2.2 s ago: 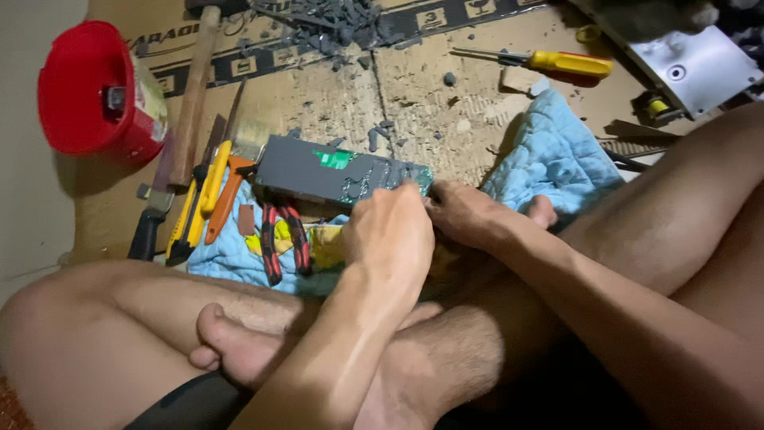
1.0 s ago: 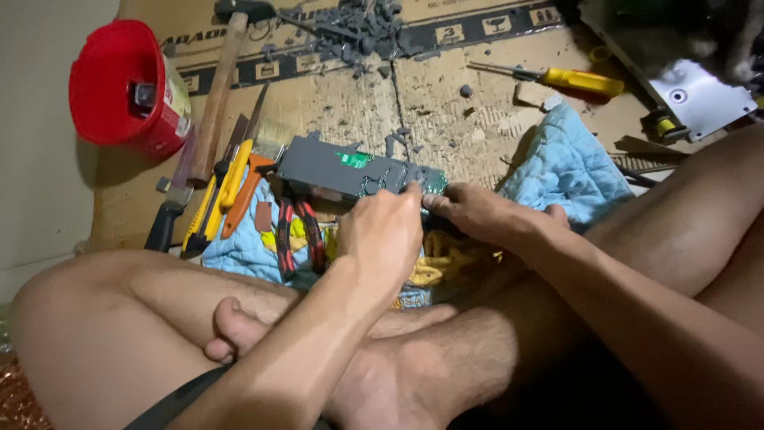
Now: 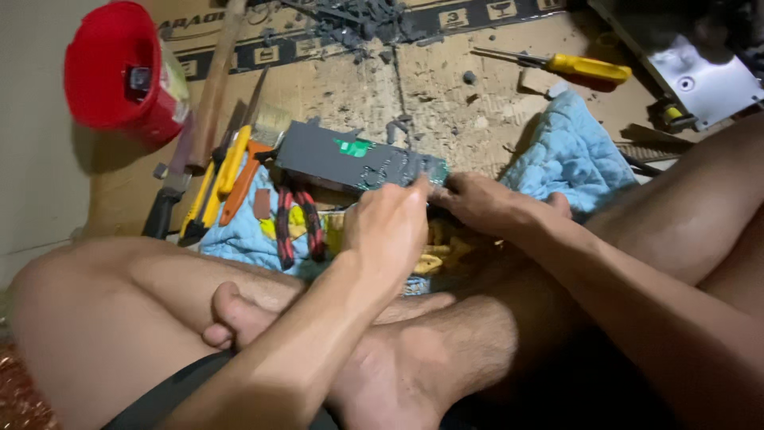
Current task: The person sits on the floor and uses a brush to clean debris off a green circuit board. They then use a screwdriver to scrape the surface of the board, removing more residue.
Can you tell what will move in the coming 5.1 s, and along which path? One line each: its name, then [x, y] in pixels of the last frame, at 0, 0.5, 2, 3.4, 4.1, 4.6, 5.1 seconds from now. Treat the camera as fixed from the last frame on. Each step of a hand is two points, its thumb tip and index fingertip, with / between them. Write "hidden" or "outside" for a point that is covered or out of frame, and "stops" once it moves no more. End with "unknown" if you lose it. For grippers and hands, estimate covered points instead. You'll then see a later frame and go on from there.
left hand: [408, 212]/[421, 183] [427, 212]/[430, 185] [407, 193]/[425, 196] [401, 183]/[417, 189] [412, 196]/[422, 193] [404, 202]/[422, 197] [404, 202]/[428, 198]

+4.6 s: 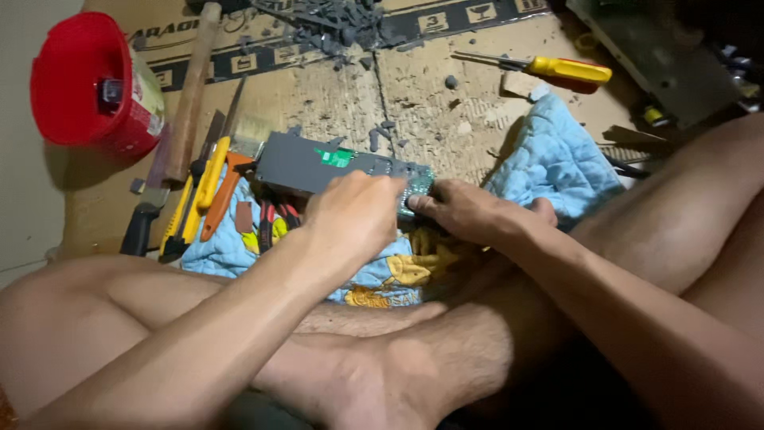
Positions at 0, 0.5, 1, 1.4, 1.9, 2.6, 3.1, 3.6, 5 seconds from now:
left hand: [386, 213]/[404, 208] [385, 214]/[410, 209] [407, 209]/[425, 210] [403, 209]/[420, 209] [397, 205]/[408, 188] [397, 204]/[406, 199] [398, 205]/[404, 194] [399, 210]/[409, 193] [377, 227]/[395, 193]

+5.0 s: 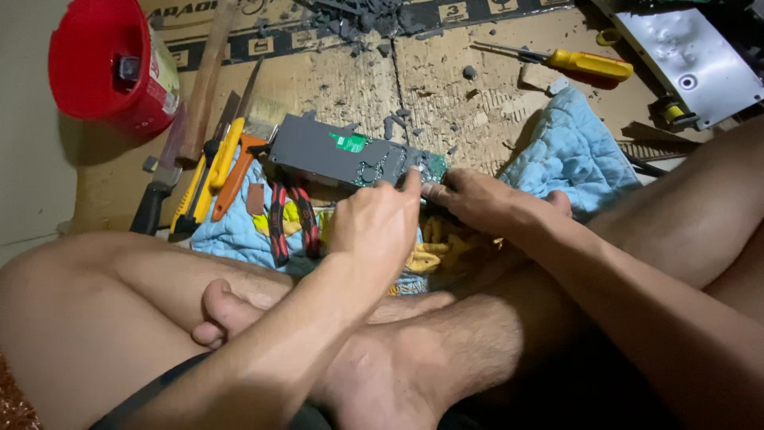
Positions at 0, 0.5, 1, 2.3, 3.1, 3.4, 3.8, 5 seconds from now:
small thin metal screwdriver: hidden hidden [421, 162] [399, 195] [419, 177] hidden hidden hidden
left hand: [392, 209]/[411, 177] [397, 208]/[409, 178] [389, 198]/[407, 172] [386, 218]/[392, 194] [400, 192]/[418, 188] [405, 206]/[417, 182] [417, 200]/[423, 195] [427, 177]/[431, 188]
right hand: [420, 184]/[446, 202] [421, 181]/[445, 201] [421, 178]/[449, 202] [436, 147]/[439, 145] [429, 171]/[434, 158] [426, 169]/[435, 154] [429, 168]/[435, 155] [426, 171]/[442, 162]

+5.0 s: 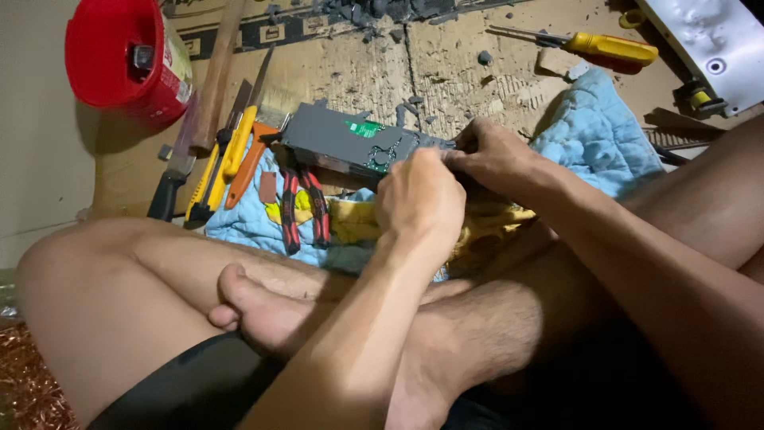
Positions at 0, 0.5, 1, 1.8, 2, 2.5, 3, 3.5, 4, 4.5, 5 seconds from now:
left hand: [439, 166]/[443, 178] [416, 194]/[420, 194] [418, 193]/[424, 191] [425, 169]/[430, 180] [423, 161]/[429, 172] [415, 190]/[419, 195] [398, 194]/[406, 194] [397, 195]/[413, 182] [407, 198]/[419, 204] [403, 185]/[407, 198] [413, 180]/[414, 179]

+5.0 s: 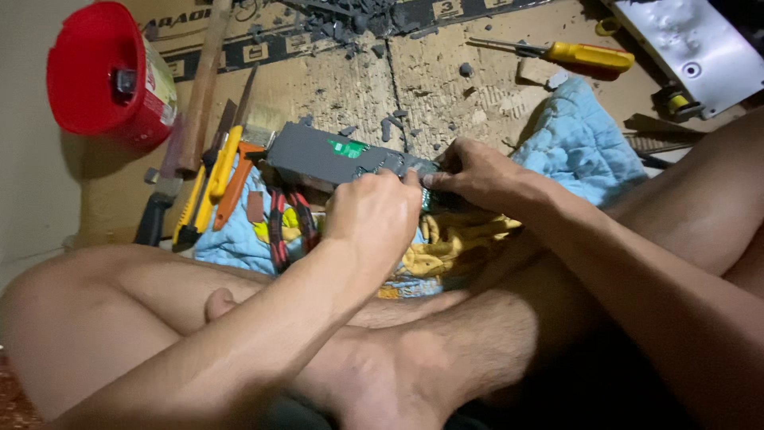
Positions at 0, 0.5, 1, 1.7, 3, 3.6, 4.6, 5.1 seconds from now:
green circuit board with gray coating: [353, 164] [354, 165] [354, 163] [350, 166] [363, 132] stops
left hand: [398, 195]/[400, 193] [403, 201]/[404, 197] [397, 212]/[404, 209] [415, 194]/[414, 191] [336, 254]/[352, 221] [337, 251]/[353, 223] [330, 247]/[344, 217] [343, 237]/[350, 214]
right hand: [422, 184]/[440, 171] [421, 188]/[437, 177] [421, 187]/[437, 175] [424, 186]/[433, 179] [373, 178]/[376, 194] [364, 190]/[364, 204] stops

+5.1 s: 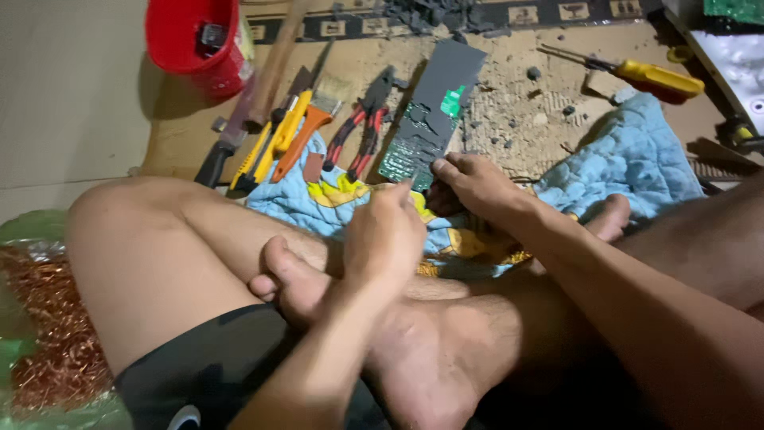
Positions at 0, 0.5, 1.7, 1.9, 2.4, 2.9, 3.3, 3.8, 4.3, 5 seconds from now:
left hand: [404, 200]/[409, 184] [394, 219]/[405, 183] [388, 210]/[400, 176] [388, 207]/[404, 173] [403, 199]/[413, 171] [411, 201]/[416, 174] [409, 198]/[415, 171] [410, 200]/[423, 177] [412, 204]/[421, 179] [413, 190]/[423, 169]

